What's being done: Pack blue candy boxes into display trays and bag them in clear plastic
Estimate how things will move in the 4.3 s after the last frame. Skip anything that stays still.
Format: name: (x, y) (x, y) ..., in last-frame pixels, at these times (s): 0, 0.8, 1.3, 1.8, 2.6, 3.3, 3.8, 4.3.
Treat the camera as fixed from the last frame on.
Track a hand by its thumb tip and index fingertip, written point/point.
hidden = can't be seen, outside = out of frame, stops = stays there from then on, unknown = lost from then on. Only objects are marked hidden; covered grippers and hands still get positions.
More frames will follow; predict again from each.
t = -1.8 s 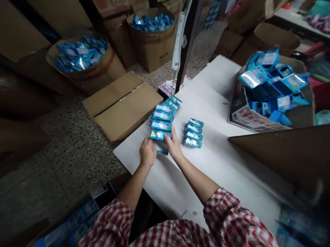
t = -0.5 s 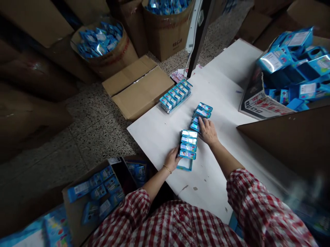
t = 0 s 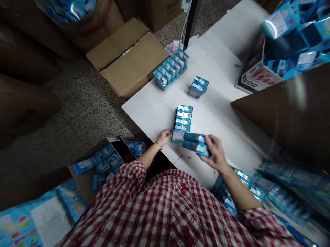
display tray of blue candy boxes: (182, 123) (182, 123) (183, 122) (186, 124) (184, 127) (184, 127) (184, 127) (201, 151)
pair of blue candy boxes: (195, 143) (177, 138) (179, 137) (181, 138) (181, 139) (181, 139) (181, 139) (191, 165)
pair of blue candy boxes: (199, 87) (199, 87) (199, 87) (199, 87) (197, 86) (167, 60) stops
left hand: (171, 135)/(173, 128) (172, 137)/(175, 133) (170, 138)/(173, 130) (173, 139)/(175, 131) (164, 141)/(165, 134) (154, 138)/(156, 134) (167, 120)/(171, 116) (201, 143)/(204, 143)
right hand: (200, 152)/(207, 134) (180, 143)/(175, 136) (182, 144)/(176, 135) (183, 145)/(178, 135) (195, 93)/(205, 76) (163, 67)/(166, 42) (208, 106)/(210, 100) (218, 157)/(216, 144)

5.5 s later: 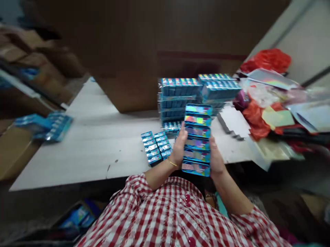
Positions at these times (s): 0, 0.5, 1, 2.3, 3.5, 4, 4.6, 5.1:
display tray of blue candy boxes: (197, 140) (212, 147) (209, 148) (209, 148) (209, 148) (209, 148) (210, 154) (213, 150)
pair of blue candy boxes: (196, 162) (216, 158) (212, 157) (212, 157) (212, 157) (212, 157) (213, 164) (215, 159)
clear plastic bag: (256, 148) (256, 148) (255, 148) (255, 157) (240, 124) (216, 129) (213, 130) (218, 128)
right hand: (213, 135)/(203, 127) (219, 142)/(209, 143) (238, 147)/(238, 143) (228, 144)/(227, 145) (226, 125)/(224, 125) (207, 135)/(204, 135) (210, 143)/(209, 140) (212, 138)/(209, 139)

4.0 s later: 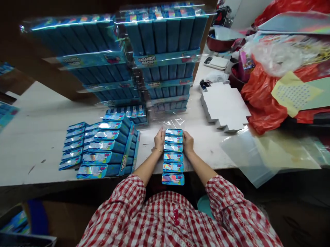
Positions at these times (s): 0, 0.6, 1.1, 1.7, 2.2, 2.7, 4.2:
display tray of blue candy boxes: (173, 156) (171, 168) (171, 164) (171, 163) (171, 163) (171, 167) (171, 171)
pair of blue candy boxes: (173, 174) (169, 186) (168, 182) (168, 181) (168, 181) (168, 186) (169, 190)
clear plastic bag: (174, 125) (172, 127) (171, 123) (172, 119) (175, 125) (175, 134) (172, 154)
left hand: (164, 130)/(164, 129) (164, 144)/(159, 134) (166, 135)/(168, 136) (165, 136)/(167, 138) (164, 145)/(164, 146) (163, 153)/(162, 158) (158, 178)/(159, 181)
right hand: (181, 133)/(179, 134) (185, 147)/(186, 141) (186, 139)/(183, 140) (187, 141)/(184, 138) (185, 152)/(182, 150) (184, 158)/(186, 164) (184, 182)/(186, 185)

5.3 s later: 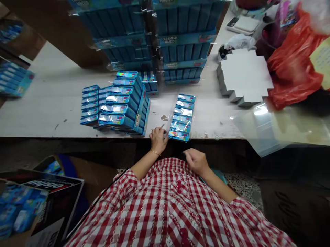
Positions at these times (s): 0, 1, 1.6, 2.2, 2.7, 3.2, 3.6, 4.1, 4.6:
display tray of blue candy boxes: (182, 118) (183, 114) (181, 119) (180, 119) (179, 119) (178, 119) (195, 91) (118, 25) (126, 62)
pair of blue candy boxes: (179, 132) (181, 125) (165, 123) (165, 123) (164, 122) (163, 123) (167, 95) (89, 27) (111, 65)
clear plastic bag: (182, 117) (182, 112) (181, 117) (179, 117) (178, 117) (177, 117) (191, 81) (93, 2) (117, 55)
left hand: (167, 135)/(166, 133) (171, 134)/(173, 135) (148, 120)/(155, 122) (158, 126)/(159, 124) (153, 121)/(153, 125) (153, 123)/(150, 120) (136, 62)/(131, 56) outside (91, 48)/(86, 43)
right hand: (187, 150)/(183, 150) (188, 88)/(191, 89) (206, 114)/(204, 116) (199, 121)/(201, 123) (203, 111)/(205, 113) (206, 107)/(205, 109) (246, 48)/(245, 54) outside (141, 36)/(141, 42)

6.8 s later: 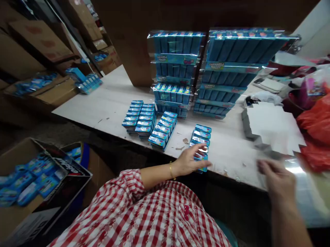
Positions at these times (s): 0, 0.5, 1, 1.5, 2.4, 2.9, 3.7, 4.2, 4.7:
display tray of blue candy boxes: (199, 145) (198, 147) (198, 147) (198, 147) (198, 147) (198, 147) (198, 153) (199, 153) (201, 148)
clear plastic bag: hidden (199, 135) (197, 131) (198, 133) (211, 102) (204, 122) (202, 132) (206, 127) (207, 126)
left hand: (208, 161)/(206, 146) (200, 142)/(200, 144) (197, 144)/(190, 147) (186, 137)/(186, 139) (192, 117)/(193, 115) (192, 129)/(194, 127) (189, 140)/(189, 130) (196, 131)/(197, 132) (196, 129)/(198, 132)

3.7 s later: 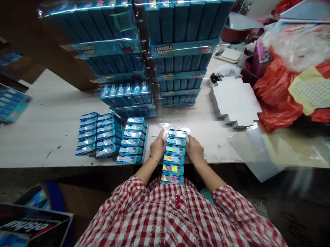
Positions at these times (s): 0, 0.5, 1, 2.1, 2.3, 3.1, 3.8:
clear plastic bag: (175, 128) (178, 122) (178, 122) (178, 123) (177, 123) (177, 134) (175, 142)
left hand: (165, 141)/(162, 131) (168, 130)/(170, 130) (168, 129)/(171, 131) (164, 139)/(164, 140) (164, 139)/(163, 140) (162, 151)/(161, 154) (161, 169)/(163, 170)
right hand: (187, 142)/(188, 136) (190, 134)/(185, 133) (190, 132)/(187, 133) (187, 144)/(184, 142) (187, 140)/(187, 143) (187, 155)/(188, 158) (184, 173)/(185, 175)

